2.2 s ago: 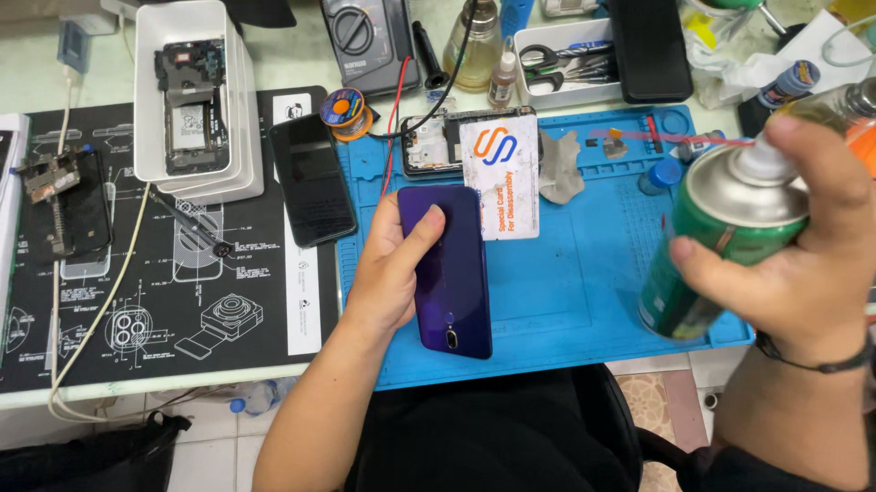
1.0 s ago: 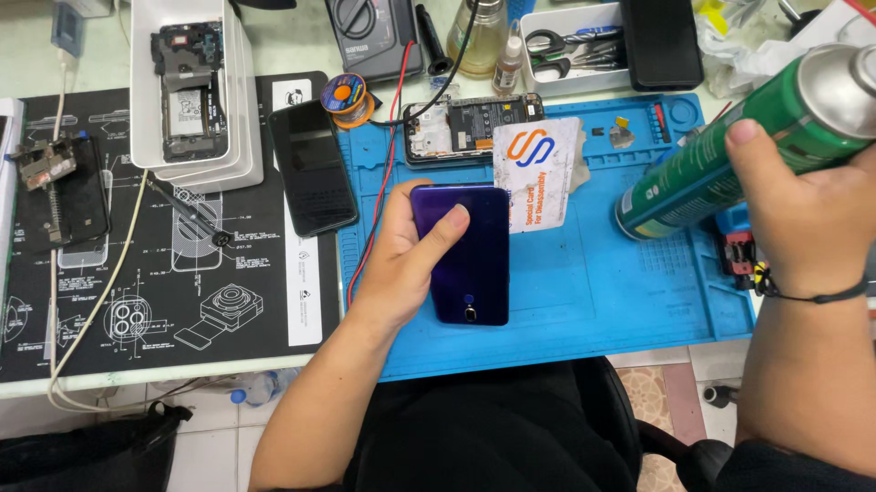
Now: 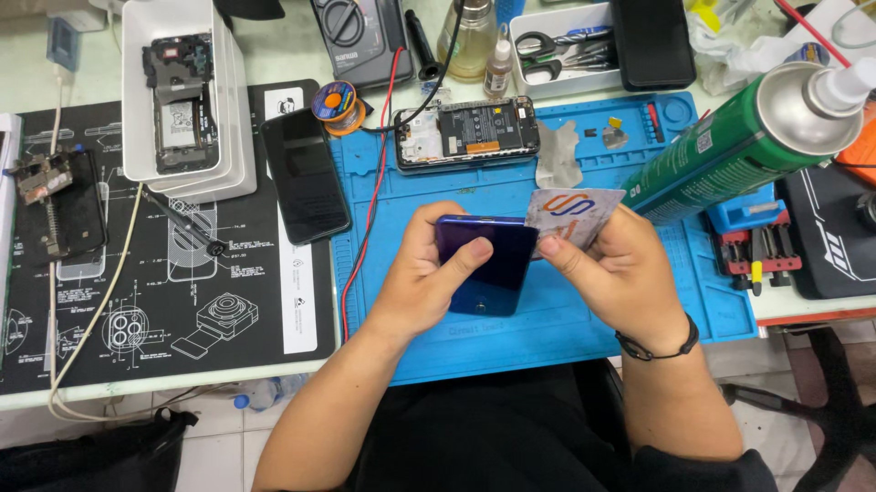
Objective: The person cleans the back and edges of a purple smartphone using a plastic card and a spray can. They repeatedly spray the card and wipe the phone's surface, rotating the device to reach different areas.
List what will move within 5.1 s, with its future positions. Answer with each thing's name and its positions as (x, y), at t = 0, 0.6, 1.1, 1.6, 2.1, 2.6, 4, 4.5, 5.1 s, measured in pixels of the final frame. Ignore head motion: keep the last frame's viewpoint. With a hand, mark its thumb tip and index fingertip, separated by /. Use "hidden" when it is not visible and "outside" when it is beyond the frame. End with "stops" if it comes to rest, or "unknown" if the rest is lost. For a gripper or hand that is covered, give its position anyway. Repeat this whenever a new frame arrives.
purple smartphone: (487, 264) (510, 271) (532, 248) (540, 276) (535, 275) (533, 279) (534, 285) (513, 261) (526, 272)
white plastic disassembly card: (571, 219) (583, 242) (590, 246) (586, 262) (589, 264) (590, 265) (592, 272) (662, 282) (663, 257)
left hand: (482, 248)/(467, 216) (516, 265)/(500, 228) (544, 278)/(543, 250) (546, 302)/(533, 262) (558, 276)/(538, 263) (557, 268)/(546, 258) (561, 268)/(555, 252) (551, 269)/(503, 219) (560, 280)/(519, 227)
right hand: (548, 245)/(545, 220) (550, 267)/(551, 247) (554, 269)/(555, 249) (554, 286)/(553, 273) (550, 289)/(550, 275) (552, 286)/(552, 270) (548, 294)/(549, 268) (622, 288)/(635, 273) (620, 253)/(650, 253)

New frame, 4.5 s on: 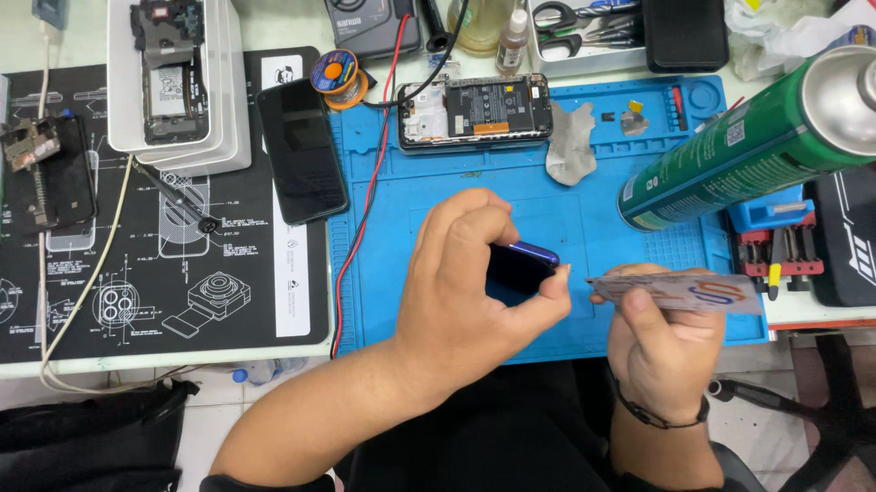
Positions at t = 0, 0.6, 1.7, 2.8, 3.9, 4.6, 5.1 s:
purple smartphone: (517, 268) (531, 280) (531, 266) (438, 303) (447, 275) stops
white plastic disassembly card: (675, 292) (680, 269) (639, 304) (562, 366) (574, 323) (560, 332) (552, 336)
left hand: (558, 277)/(509, 223) (567, 288)/(526, 233) (529, 321)/(556, 216) (481, 333)/(477, 321) (490, 305)/(501, 291) (500, 309)/(508, 293) (496, 314)/(507, 302)
right hand: (632, 296)/(646, 280) (634, 263)/(666, 263) (573, 317)/(614, 253) (531, 351)/(529, 323) (546, 317)/(547, 288) (551, 330)/(549, 282) (697, 176)/(835, 114)

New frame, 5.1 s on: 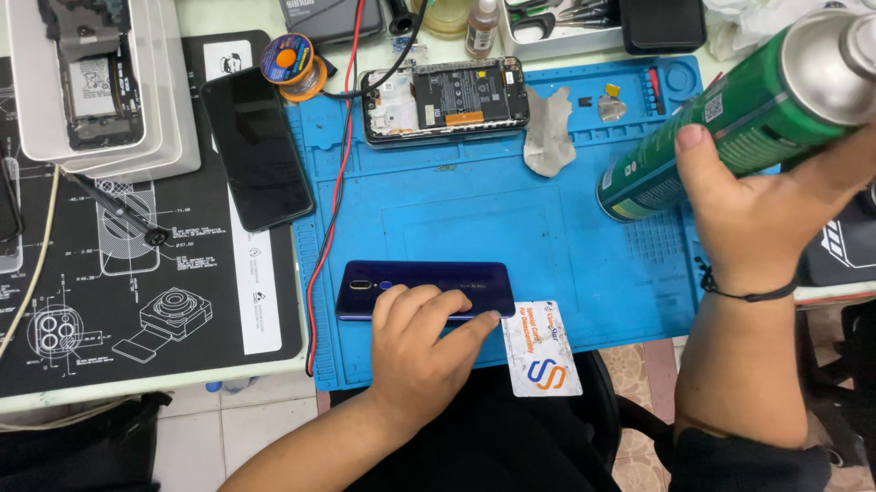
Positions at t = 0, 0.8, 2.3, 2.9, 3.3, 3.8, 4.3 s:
purple smartphone: (426, 290) (422, 288) (428, 279) (427, 274) (425, 273) stops
white plastic disassembly card: (541, 348) (542, 342) (550, 321) (551, 316) (549, 308) (571, 301) (556, 301)
green spray can with red straw: (739, 123) (673, 386) (719, 192) stops
left hand: (481, 325)/(492, 314) (483, 320)/(489, 310) (489, 310)/(486, 302) (491, 302)/(488, 291) (501, 300)/(496, 284) (510, 278)/(487, 287) (513, 269)/(490, 285)
right hand: (693, 170)/(848, 105) (650, 432)/(646, 329) (599, 324)/(611, 286) (532, 313)/(527, 281) (530, 300)/(525, 273) (545, 303)/(540, 271) (529, 306)/(527, 269)

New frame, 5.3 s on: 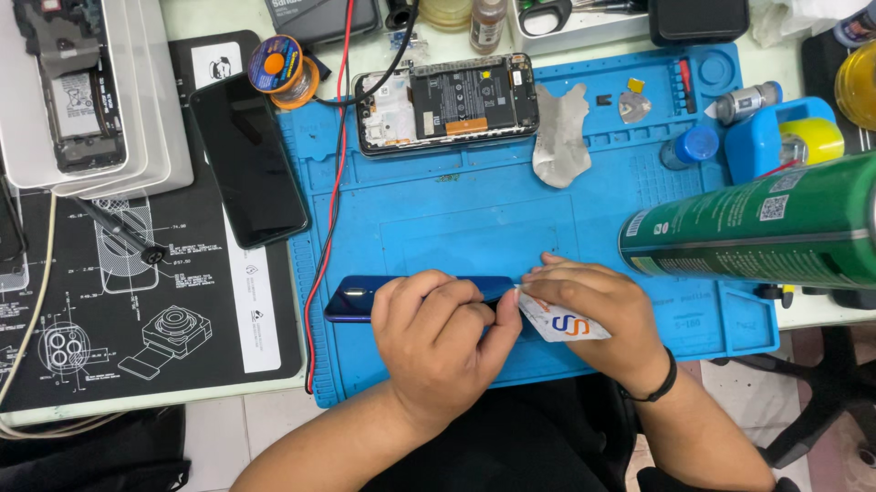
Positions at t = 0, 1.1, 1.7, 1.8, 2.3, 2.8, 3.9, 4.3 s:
purple smartphone: (420, 297) (423, 311) stops
white plastic disassembly card: (561, 318) (553, 333) (548, 341) (549, 340) (545, 343) (546, 342) (561, 329) (558, 331)
green spray can with red straw: (760, 225) (760, 225) (772, 420) (716, 435) (646, 440) (678, 434) outside outside
left hand: (514, 294)/(488, 319) (505, 348)/(484, 343) (503, 354)/(482, 353) (505, 356)/(483, 356) (502, 358)/(480, 355) (506, 358)/(481, 354) (512, 347)/(488, 336) (490, 347)/(485, 341)
right hand: (535, 315)/(526, 286) (737, 350)/(827, 317) (732, 420)/(766, 324) (681, 429)/(713, 334) (606, 416)/(618, 321) (654, 404)/(697, 309) (786, 301)/(832, 255) (539, 332)/(535, 304)

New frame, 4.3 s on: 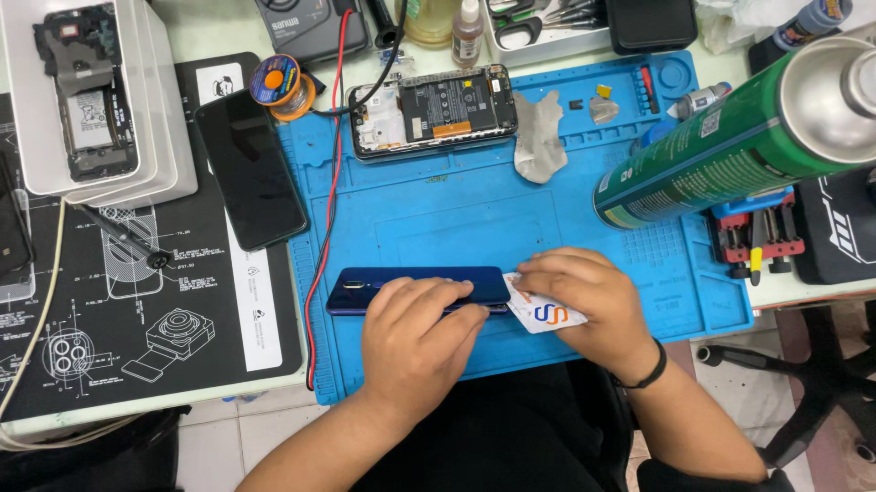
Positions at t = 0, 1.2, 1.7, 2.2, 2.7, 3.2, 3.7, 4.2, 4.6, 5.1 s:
purple smartphone: (419, 288) (419, 292) (419, 302) (438, 325) (450, 289) (499, 268) (490, 251) (490, 264) (489, 260) (492, 256)
white plastic disassembly card: (543, 306) (534, 300) (549, 306) (590, 336) (572, 243) (601, 189) (571, 183) (564, 194) (569, 204) (563, 205)
left hand: (482, 318)/(477, 309) (484, 319)/(472, 319) (485, 333)/(474, 329) (491, 360)/(461, 359) (498, 329)/(478, 328) (494, 277)/(458, 203) (482, 247)/(481, 206) (486, 250)/(480, 181) (490, 256)/(482, 182) (492, 252)/(488, 182)
right hand: (527, 311)/(521, 282) (519, 300)/(515, 282) (528, 307)/(522, 281) (551, 331)/(553, 297) (517, 335)/(531, 223) (567, 248)/(566, 192) (540, 211)/(542, 175) (529, 215)/(537, 181) (525, 219)/(544, 195) (522, 220)/(544, 197)

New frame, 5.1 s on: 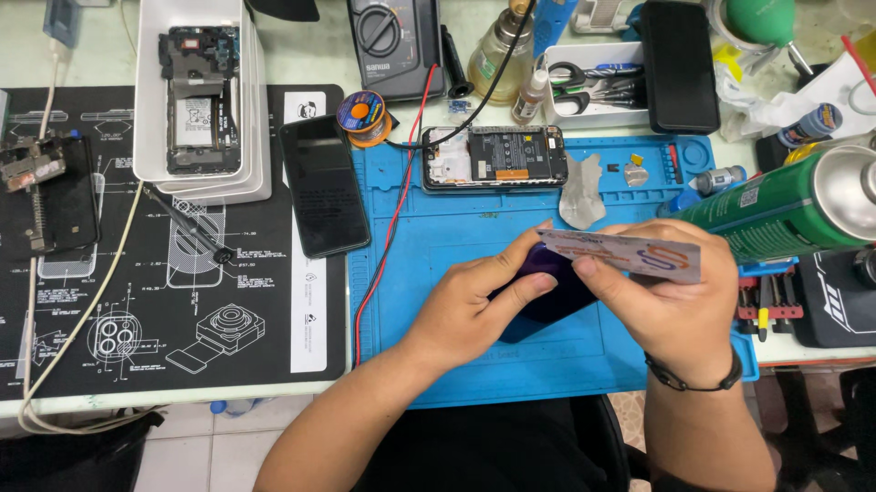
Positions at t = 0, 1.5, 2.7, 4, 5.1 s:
purple smartphone: (545, 294) (550, 291) (510, 297) (512, 294) (545, 298)
white plastic disassembly card: (620, 256) (588, 208) (551, 171) (547, 166) (632, 214)
green spray can with red straw: (780, 208) (780, 208) (733, 329) (775, 188) (800, 199)
left hand: (546, 289)/(547, 230) (541, 282)/(545, 241) (520, 262)/(526, 217) (519, 259)/(526, 222) (556, 305)/(534, 244)
right hand: (582, 264)/(603, 248) (564, 249)/(563, 221) (721, 297)/(796, 194) (796, 181)/(837, 148) (586, 245)/(583, 213)

